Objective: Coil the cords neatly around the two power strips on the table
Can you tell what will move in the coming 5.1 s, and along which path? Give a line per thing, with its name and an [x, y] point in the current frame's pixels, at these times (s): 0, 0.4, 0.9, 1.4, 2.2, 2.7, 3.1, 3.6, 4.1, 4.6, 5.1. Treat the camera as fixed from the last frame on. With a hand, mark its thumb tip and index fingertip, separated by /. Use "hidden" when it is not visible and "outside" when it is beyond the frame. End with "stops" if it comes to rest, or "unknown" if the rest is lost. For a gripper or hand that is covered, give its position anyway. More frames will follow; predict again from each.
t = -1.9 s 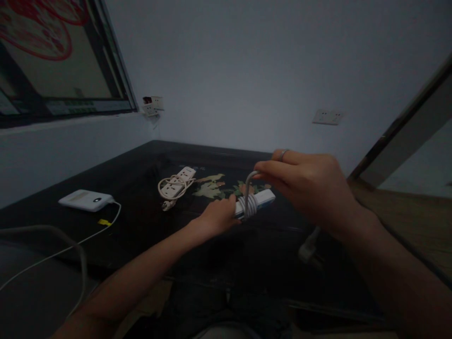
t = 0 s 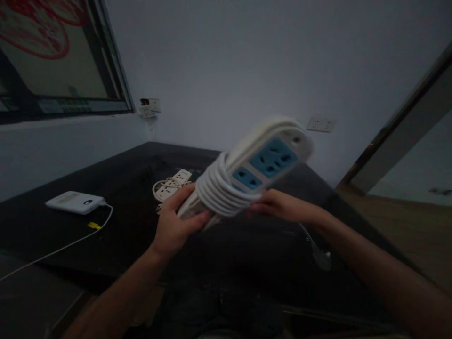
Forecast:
white power strip with blue sockets: [230, 182] [218, 175] [215, 177] [231, 199] [262, 272] [244, 230] [230, 197] [232, 199] [239, 213] [248, 223] [251, 227]
left hand: [211, 210]/[206, 186] [210, 191]/[205, 181] [206, 191]/[201, 181] [217, 212]/[219, 199] [229, 272]/[250, 256] [214, 251]/[209, 206] [219, 211]/[213, 188] [223, 212]/[217, 198] [229, 228]/[224, 211] [245, 248]/[238, 235] [248, 257]/[235, 227]
right hand: [250, 206]/[254, 213] [252, 238]/[247, 238] [288, 254]/[272, 257] [300, 251]/[278, 257] [276, 195]/[279, 197] [258, 251]/[255, 238] [263, 235]/[252, 225] [243, 248]/[251, 236] [256, 235]/[260, 226] [248, 234]/[248, 225] [252, 278]/[253, 246]

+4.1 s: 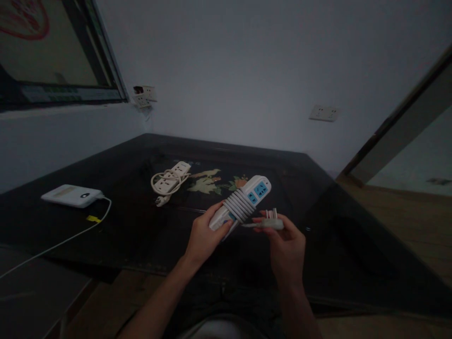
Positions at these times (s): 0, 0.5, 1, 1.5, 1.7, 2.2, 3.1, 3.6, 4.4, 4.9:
white power strip with blue sockets: [240, 204] [250, 214] [253, 219] [250, 218] [246, 220] [236, 215] [238, 216] [237, 216] [239, 218] [236, 215]
left hand: [230, 220]/[225, 203] [246, 239]/[239, 227] [250, 248]/[237, 219] [236, 236]/[238, 215] [237, 238]/[232, 215] [226, 228]/[222, 207] [229, 233]/[223, 209] [230, 235]/[222, 209] [227, 231]/[225, 209] [226, 234]/[222, 208]
right hand: [258, 227]/[262, 217] [250, 226]/[251, 217] [256, 271]/[256, 239] [243, 275]/[239, 242] [253, 271]/[247, 238] [248, 256]/[248, 224] [244, 254]/[244, 228] [244, 254]/[245, 227] [244, 257]/[237, 234] [242, 252]/[243, 222]

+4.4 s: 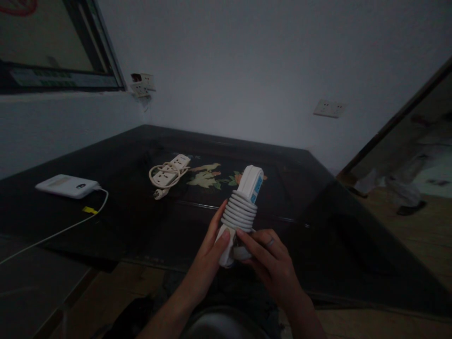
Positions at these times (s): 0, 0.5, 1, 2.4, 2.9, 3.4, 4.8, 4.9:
left hand: [227, 227]/[225, 204] [226, 230]/[222, 203] [223, 228]/[220, 204] [226, 236]/[228, 207] [224, 231]/[230, 215] [226, 230]/[233, 211] [233, 243]/[222, 204] [235, 246]/[221, 204]
right hand: [245, 254]/[239, 230] [243, 249]/[245, 218] [241, 245]/[240, 218] [235, 248]/[231, 230] [222, 238]/[222, 215] [227, 240]/[231, 215] [248, 243]/[234, 231] [248, 246]/[236, 233]

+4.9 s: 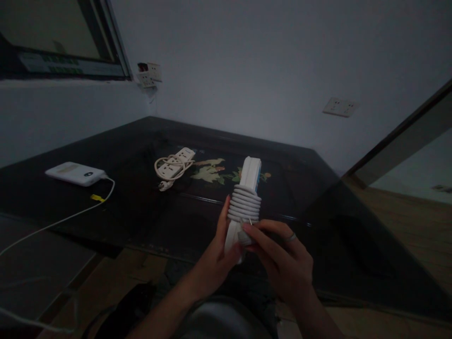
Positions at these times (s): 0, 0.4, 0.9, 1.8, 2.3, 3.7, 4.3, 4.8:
white power strip with blue sockets: [244, 204] [243, 203] [245, 202] [253, 227] [253, 208] [263, 213] [300, 189] [303, 192]
left hand: [241, 239]/[228, 198] [240, 241]/[224, 202] [245, 241]/[227, 197] [224, 231]/[245, 223] [233, 214]/[236, 203] [259, 221]/[251, 194] [229, 190]/[235, 192] [231, 195]/[235, 198]
right hand: [255, 240]/[243, 227] [248, 236]/[239, 220] [252, 235]/[249, 219] [288, 205]/[286, 185] [280, 223]/[273, 217] [253, 234]/[266, 211] [295, 196]/[306, 190] [298, 196]/[303, 194]

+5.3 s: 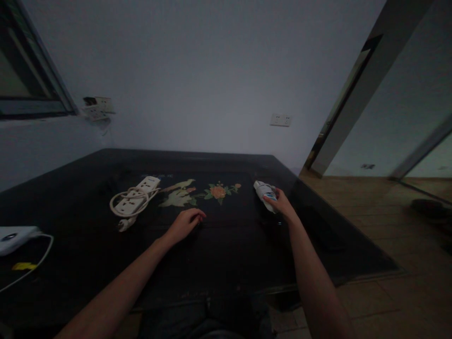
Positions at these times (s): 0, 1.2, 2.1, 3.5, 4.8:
cream Philips power strip: [137, 196] [138, 196] [219, 236] [220, 240] [220, 242]
left hand: [199, 216]/[206, 218] [140, 206]/[132, 191] [201, 255]/[215, 222] [177, 271]/[180, 255] [183, 253]/[187, 240]

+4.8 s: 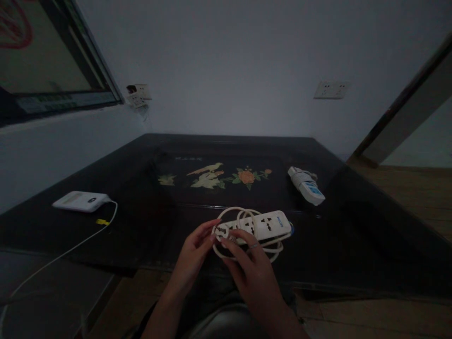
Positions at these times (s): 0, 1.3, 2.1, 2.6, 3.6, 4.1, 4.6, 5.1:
cream Philips power strip: [254, 229] [257, 232] [260, 220] [241, 205] [238, 216] [278, 267] [262, 259] [254, 243]
left hand: [217, 233]/[219, 221] [221, 240]/[233, 223] [248, 237]/[254, 210] [240, 229]/[228, 201] [242, 246]/[227, 217] [249, 271]/[257, 255] [242, 268]/[250, 250] [229, 245]/[247, 233]
right hand: [233, 254]/[223, 239] [290, 267]/[286, 263] [316, 265]/[322, 266] [301, 254]/[307, 259] [263, 234]/[262, 243] unknown

